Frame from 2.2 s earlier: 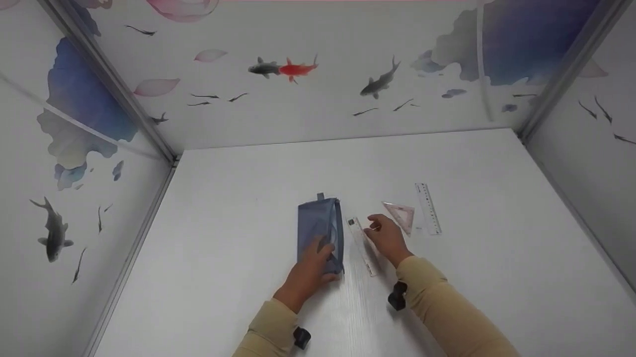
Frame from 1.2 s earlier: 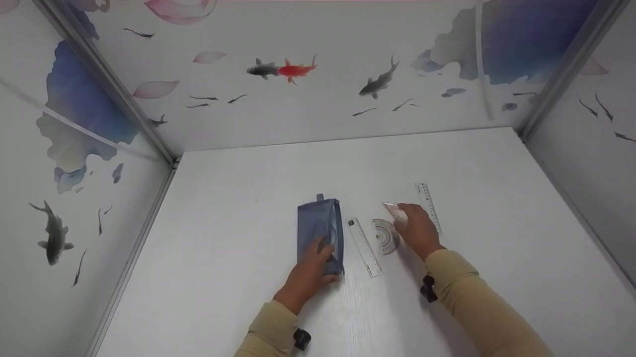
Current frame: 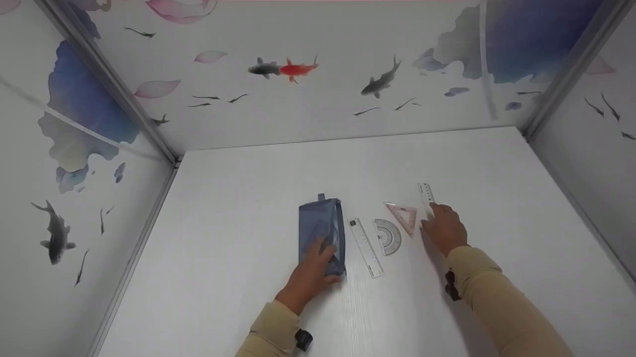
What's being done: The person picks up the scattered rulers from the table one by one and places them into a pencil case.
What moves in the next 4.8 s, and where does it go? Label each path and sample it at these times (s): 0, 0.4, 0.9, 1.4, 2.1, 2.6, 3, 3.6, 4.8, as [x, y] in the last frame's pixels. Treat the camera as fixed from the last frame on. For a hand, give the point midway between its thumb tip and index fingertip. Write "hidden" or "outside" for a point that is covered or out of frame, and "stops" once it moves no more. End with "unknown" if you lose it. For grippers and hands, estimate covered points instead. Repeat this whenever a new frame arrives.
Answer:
right hand: [431, 213] [434, 213] [435, 213] [435, 213] [440, 214] [442, 220] [441, 221] [440, 220] [434, 218]

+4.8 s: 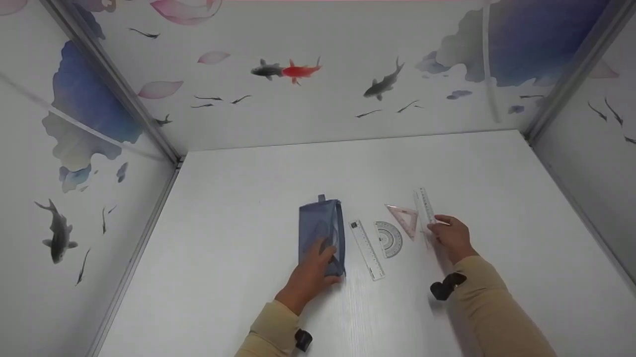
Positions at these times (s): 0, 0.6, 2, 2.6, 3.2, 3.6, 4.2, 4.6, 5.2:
clear straight ruler: [425, 210] [421, 209] [394, 213] [379, 220] [365, 227] [359, 228] [352, 227] [347, 228] [341, 229]
right hand: [435, 221] [429, 221] [405, 227] [391, 233] [378, 239] [370, 241] [361, 239] [356, 238] [351, 237]

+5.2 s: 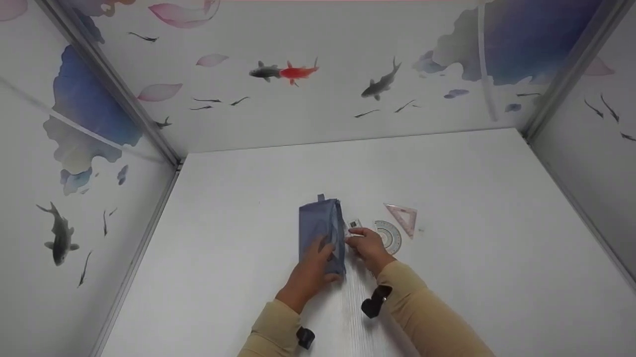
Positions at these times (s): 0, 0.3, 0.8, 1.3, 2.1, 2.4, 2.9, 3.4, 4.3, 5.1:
right hand: [351, 236] [349, 237] [347, 236] [349, 234] [361, 230] [368, 231] [376, 230] [381, 227] [396, 220] [407, 217]

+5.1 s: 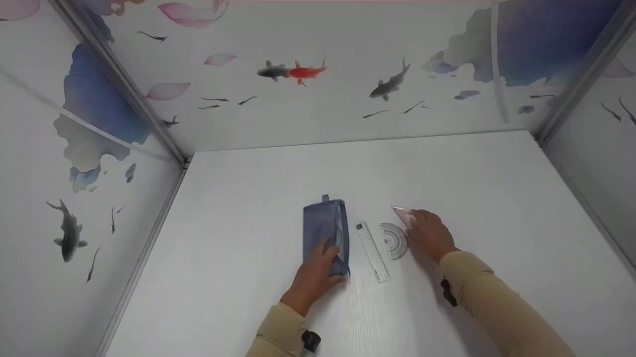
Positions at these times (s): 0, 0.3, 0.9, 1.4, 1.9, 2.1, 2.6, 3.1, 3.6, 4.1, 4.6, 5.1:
pink triangle ruler: [404, 215] [404, 215] [408, 215] [408, 214] [408, 215] [411, 216] [417, 218] [421, 221] [423, 222] [423, 224] [426, 229] [421, 233]
right hand: [413, 220] [417, 218] [418, 218] [417, 216] [418, 219] [420, 220] [426, 220] [431, 222] [432, 223] [434, 224] [439, 226] [433, 227]

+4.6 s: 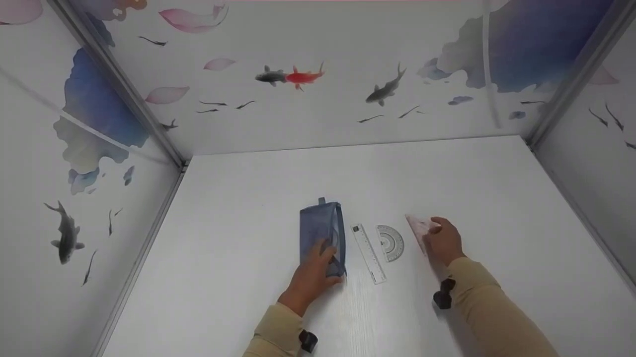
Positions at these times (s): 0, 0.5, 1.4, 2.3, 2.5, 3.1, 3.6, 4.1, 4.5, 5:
pink triangle ruler: [419, 228] [416, 231] [408, 233] [384, 235] [381, 235] [369, 235] [358, 234] [351, 233] [346, 234] [344, 235]
right hand: [434, 228] [428, 229] [418, 231] [396, 231] [392, 231] [379, 230] [369, 231] [363, 231] [358, 233] [355, 235]

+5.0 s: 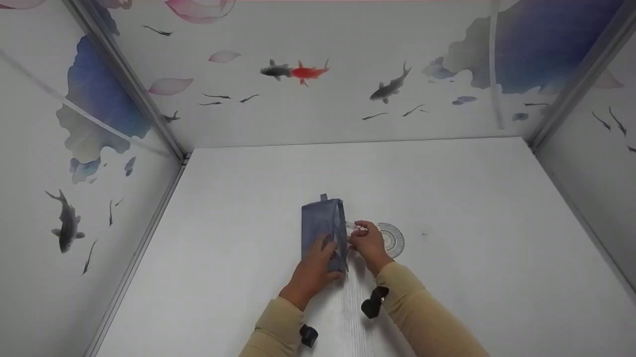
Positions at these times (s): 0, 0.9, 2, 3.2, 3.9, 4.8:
right hand: [356, 231] [355, 235] [378, 226] [397, 222] [399, 225] [398, 233]

